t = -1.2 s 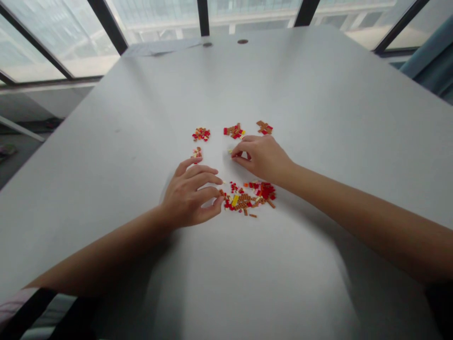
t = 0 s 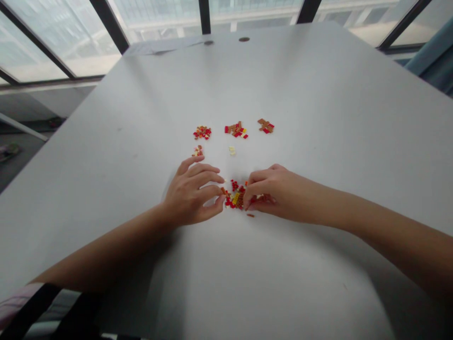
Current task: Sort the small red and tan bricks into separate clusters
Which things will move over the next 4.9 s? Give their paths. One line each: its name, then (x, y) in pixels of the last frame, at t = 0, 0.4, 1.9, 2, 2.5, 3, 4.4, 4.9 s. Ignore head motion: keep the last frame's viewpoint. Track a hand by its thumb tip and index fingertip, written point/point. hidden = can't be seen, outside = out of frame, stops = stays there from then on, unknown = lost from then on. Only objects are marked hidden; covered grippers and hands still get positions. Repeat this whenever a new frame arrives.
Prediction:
thin tan brick: (251, 215) (251, 215) (247, 222) (242, 203) (229, 152) (231, 150) hidden hidden
left hand: (223, 193)/(221, 195) (221, 197)/(220, 200) (221, 198)/(220, 201) (221, 198)/(220, 201) (219, 194)/(217, 197) (220, 190)/(220, 191) (228, 201)/(237, 183) (225, 191)/(230, 179)
right hand: (249, 202)/(245, 209) (242, 156)/(239, 157) (249, 216)/(249, 222) (243, 199)/(244, 201) (234, 151)/(230, 153) (249, 172)/(243, 174) (246, 162)/(236, 151) (247, 165)/(238, 170)

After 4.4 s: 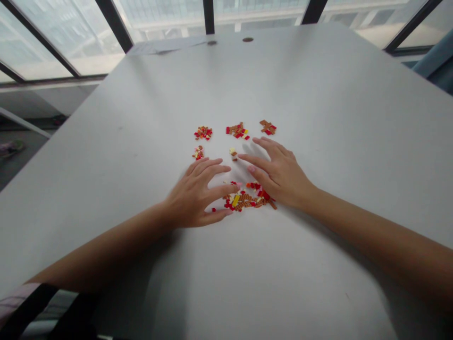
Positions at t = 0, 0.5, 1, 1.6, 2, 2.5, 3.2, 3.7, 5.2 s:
left hand: (227, 208)/(237, 189) (224, 197)/(229, 184) (225, 193)/(227, 184) (213, 186)/(216, 181) (218, 190)/(224, 187) (213, 195)/(221, 192) (211, 198)/(219, 195) (209, 199)/(217, 196) (220, 193)/(225, 188)
right hand: (247, 167)/(237, 155) (248, 171)/(238, 175) (244, 172)/(233, 164) (243, 167)/(233, 159) (255, 157)/(244, 152) (245, 148)/(238, 140) (240, 157)/(234, 150) (235, 154)/(230, 147) (256, 181)/(243, 180)

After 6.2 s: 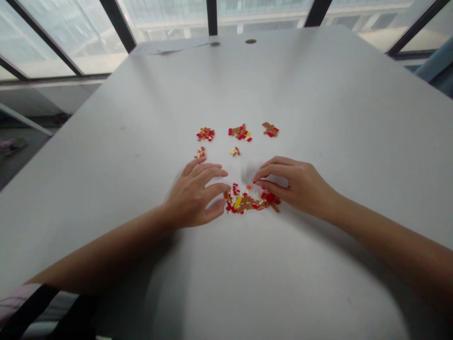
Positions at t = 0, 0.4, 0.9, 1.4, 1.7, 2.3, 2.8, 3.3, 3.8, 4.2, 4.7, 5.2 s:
small red brick: (253, 182) (253, 174) (236, 159) (236, 161) (236, 161) (236, 161) (236, 161) (236, 161) (236, 161) hidden hidden hidden
small pale brick: hidden hidden hidden hidden hidden hidden hidden hidden (258, 196) (246, 160) (235, 151) (236, 153)
left hand: (223, 196)/(228, 191) (221, 206)/(227, 200) (219, 207)/(224, 202) (218, 208)/(224, 203) (218, 208)/(224, 202) (220, 207)/(226, 202) (222, 207)/(227, 202) (221, 208)/(226, 203) (222, 207)/(226, 203) (221, 210)/(226, 206) (220, 204)/(225, 200) (220, 206)/(225, 201)
right hand: (260, 180)/(253, 184) (258, 171)/(253, 175) (239, 158)/(237, 161) (246, 157)/(238, 158) (248, 157)/(240, 157) (244, 155)/(243, 154) (265, 186)/(260, 189) (264, 189)/(260, 193) (264, 192)/(261, 196) (247, 160)/(246, 162) (239, 151)/(237, 152) (243, 152)/(237, 151)

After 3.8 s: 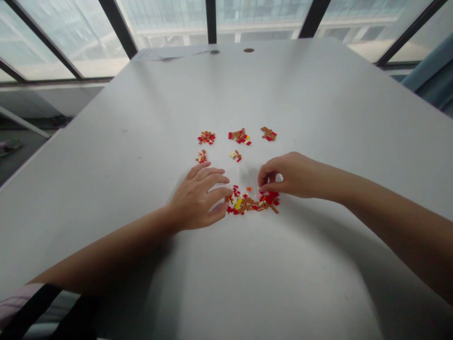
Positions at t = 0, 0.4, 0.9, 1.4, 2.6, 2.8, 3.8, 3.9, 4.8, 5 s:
small pale brick: (260, 190) (248, 158) (238, 150) (239, 152) (239, 152) hidden hidden hidden hidden hidden
tiny red brick: hidden hidden hidden hidden hidden (258, 188) (246, 163) (243, 159) (241, 160) (240, 161)
right hand: (265, 186)/(262, 190) (249, 158)/(248, 160) (242, 150)/(239, 151) (245, 151)/(239, 151) (264, 184)/(258, 189) (264, 185)/(260, 189) (249, 162)/(249, 164) (246, 157)/(249, 159) (244, 160)/(246, 161) (254, 166)/(253, 167)

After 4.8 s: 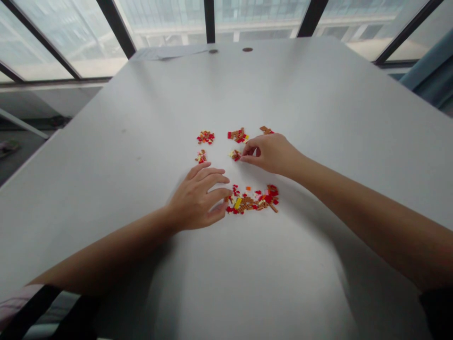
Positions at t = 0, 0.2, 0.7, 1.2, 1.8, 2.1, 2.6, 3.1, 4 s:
right hand: (242, 158)/(244, 158) (251, 164)/(251, 165) (266, 187)/(263, 192) (264, 188)/(264, 192) (250, 160)/(250, 162) (248, 155)/(247, 157) (249, 153)/(248, 155) (245, 156)/(246, 158) (260, 189)/(256, 194)

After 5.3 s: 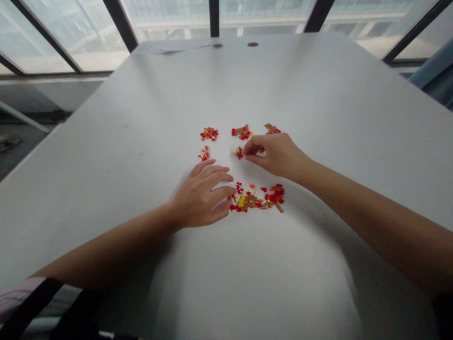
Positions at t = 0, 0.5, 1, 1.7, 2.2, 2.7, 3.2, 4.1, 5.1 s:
small red brick: hidden hidden hidden hidden (264, 193) (259, 176) (253, 153) (245, 155) (245, 155)
left hand: (229, 198)/(234, 195) (230, 197)/(234, 194) (228, 200)/(233, 195) (229, 197)/(234, 194) (229, 197)/(234, 193) (228, 199)/(233, 196) (239, 203)/(242, 199) (228, 202)/(233, 197) (229, 199)/(234, 195)
right hand: (248, 156)/(243, 156) (255, 155)/(251, 157) (274, 188)/(270, 195) (271, 191)/(262, 196) (270, 191)/(265, 196) (262, 174)/(258, 178) (256, 152)/(252, 151) (277, 187)/(270, 192) (275, 191)/(269, 201)

